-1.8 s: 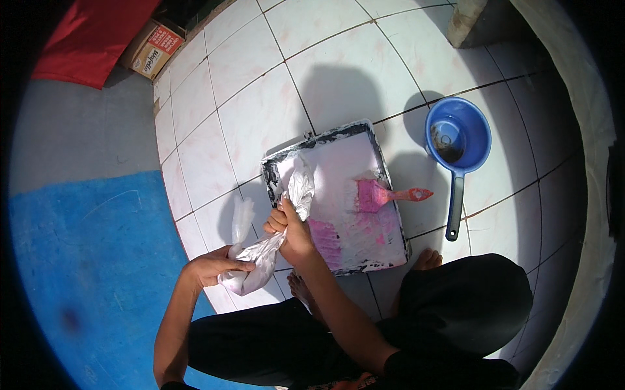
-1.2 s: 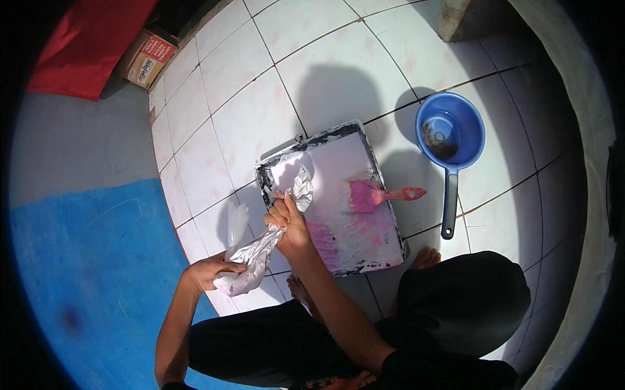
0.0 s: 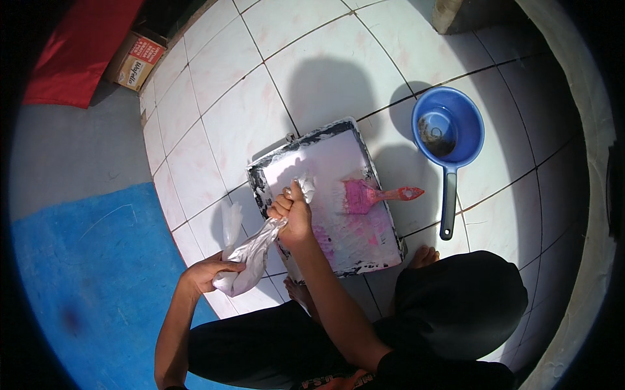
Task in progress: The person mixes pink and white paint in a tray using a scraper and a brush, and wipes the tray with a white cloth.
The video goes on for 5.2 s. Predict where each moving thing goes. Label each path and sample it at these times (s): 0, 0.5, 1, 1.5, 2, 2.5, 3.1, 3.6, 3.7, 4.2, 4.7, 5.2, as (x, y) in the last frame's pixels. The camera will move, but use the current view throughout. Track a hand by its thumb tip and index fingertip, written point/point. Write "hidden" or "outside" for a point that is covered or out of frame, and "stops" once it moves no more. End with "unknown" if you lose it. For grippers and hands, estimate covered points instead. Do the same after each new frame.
white plastic bag of paint: (264, 238) (261, 235) (263, 235) (265, 238) (264, 237) (263, 240) (265, 240) (265, 242) (266, 242) (261, 226) (267, 227) (275, 227)
left hand: (244, 266)/(248, 253) (238, 271)/(244, 253) (242, 273)/(245, 258) (245, 273)/(248, 258) (242, 275)/(243, 258) (242, 277)/(245, 259) (246, 280)/(247, 261) (249, 276)/(250, 259) (251, 276)/(253, 260) (257, 262)/(256, 245) stops
right hand: (294, 178)/(288, 195) (287, 192)/(278, 185) (296, 183)/(287, 184) (291, 185)/(285, 192) (299, 181)/(293, 186) (291, 183)/(288, 195) (303, 180)/(296, 187) (305, 178)/(301, 187) (306, 178)/(302, 187) (261, 233)/(252, 214) (259, 229)/(255, 226) (264, 220)/(262, 231)

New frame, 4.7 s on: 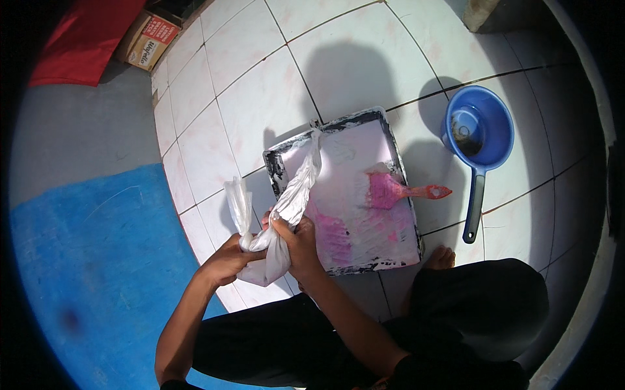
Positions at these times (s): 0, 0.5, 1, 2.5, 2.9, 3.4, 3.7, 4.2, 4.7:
white plastic bag of paint: (282, 216) (291, 217) (286, 239) (276, 233) (279, 218) (287, 221) (299, 221) stops
left hand: (268, 255)/(268, 239) (268, 257)/(268, 245) (270, 259)/(270, 248) (256, 264)/(258, 246) (277, 252)/(277, 232) (254, 238)/(279, 239) (257, 237)/(279, 235) (261, 248)/(270, 241) (271, 265)/(266, 239)
right hand: (274, 219)/(270, 215) (281, 210)/(278, 221) (287, 197)/(290, 213) (305, 175)/(297, 182) (274, 258)/(268, 213) (270, 240)/(271, 218) (275, 232)/(274, 223) (277, 229)/(279, 215) (276, 223)/(279, 215)

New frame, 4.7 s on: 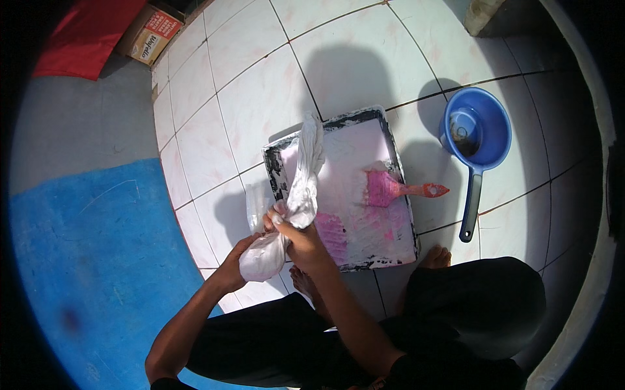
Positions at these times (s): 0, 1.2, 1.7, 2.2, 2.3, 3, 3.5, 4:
white plastic bag of paint: (295, 214) (279, 239) (277, 238) (276, 235) (276, 233) (272, 231) (275, 225) (279, 232)
left hand: (268, 261)/(264, 235) (260, 251)/(271, 245) (250, 244)/(268, 253) (249, 242)/(269, 253) (248, 241)/(268, 252) (244, 238)/(260, 256) (240, 237)/(254, 263) (250, 243)/(270, 257)
right hand: (274, 218)/(277, 210) (297, 190)/(297, 205) (297, 189)/(297, 198) (303, 182)/(304, 191) (300, 180)/(304, 192) (311, 170)/(309, 186) (294, 195)/(285, 172) (303, 174)/(296, 188)

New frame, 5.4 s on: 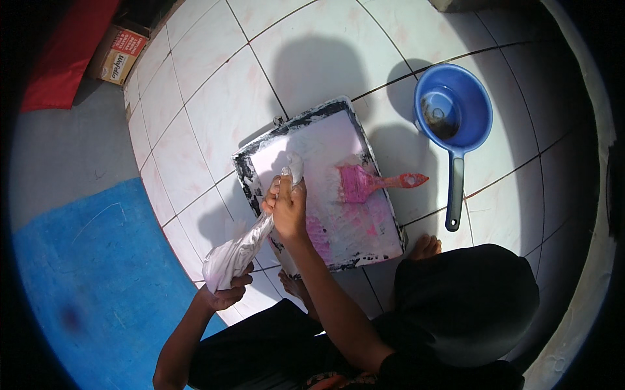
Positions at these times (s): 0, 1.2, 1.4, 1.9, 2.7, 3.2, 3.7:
white plastic bag of paint: (254, 237) (336, 248) (338, 245) (339, 246) (389, 221) (401, 213) (402, 211)
left hand: (230, 252)/(242, 270) (310, 298)/(317, 268) (314, 297)/(319, 267) (312, 303)/(318, 274) (368, 272)/(384, 247) (368, 253)/(387, 235) (369, 256)/(389, 238)
right hand: (284, 174)/(274, 178) (336, 158)/(332, 172) (337, 155)/(332, 171) (335, 155)/(328, 158) (327, 135)/(343, 146) (331, 140)/(345, 140) (356, 151)/(362, 137)

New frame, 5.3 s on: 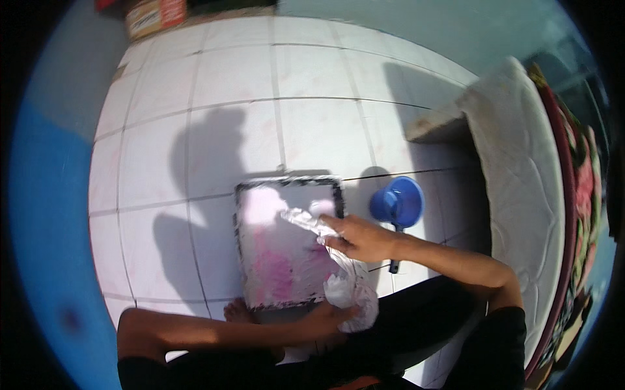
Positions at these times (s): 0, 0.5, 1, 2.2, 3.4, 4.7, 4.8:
white plastic bag of paint: (350, 273) (422, 135) (397, 135) (403, 132) stops
red-handled paintbrush: (337, 238) (337, 238) (337, 238) (337, 238) (337, 238) (326, 192) (321, 194)
left hand: (358, 305)/(352, 295) (353, 217)/(350, 159) (260, 328)/(240, 266) (236, 329)/(216, 280) (242, 348)/(207, 308) outside/(216, 357) outside/(221, 360)
right hand: (326, 242)/(322, 225) (430, 118)/(427, 110) (407, 123)/(408, 127) (412, 151)/(419, 154) (432, 147)/(425, 147) (348, 203)/(345, 199) (337, 206)/(334, 204)

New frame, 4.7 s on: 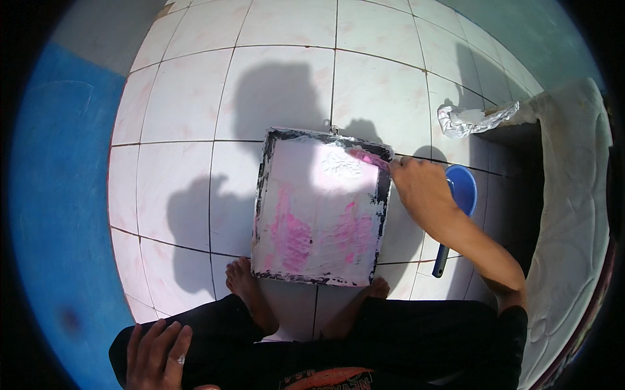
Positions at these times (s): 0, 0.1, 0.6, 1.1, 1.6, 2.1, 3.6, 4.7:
red-handled paintbrush: (379, 162) (372, 163) (335, 167) (319, 156) (365, 162) (311, 156) (340, 186) (338, 171)
right hand: (401, 183)/(399, 177) (387, 183)/(384, 179) (355, 162)/(353, 163) (340, 167)/(338, 168) (378, 176)/(378, 171) (339, 172)/(328, 164) (367, 194)/(354, 181) (349, 180)/(353, 177)

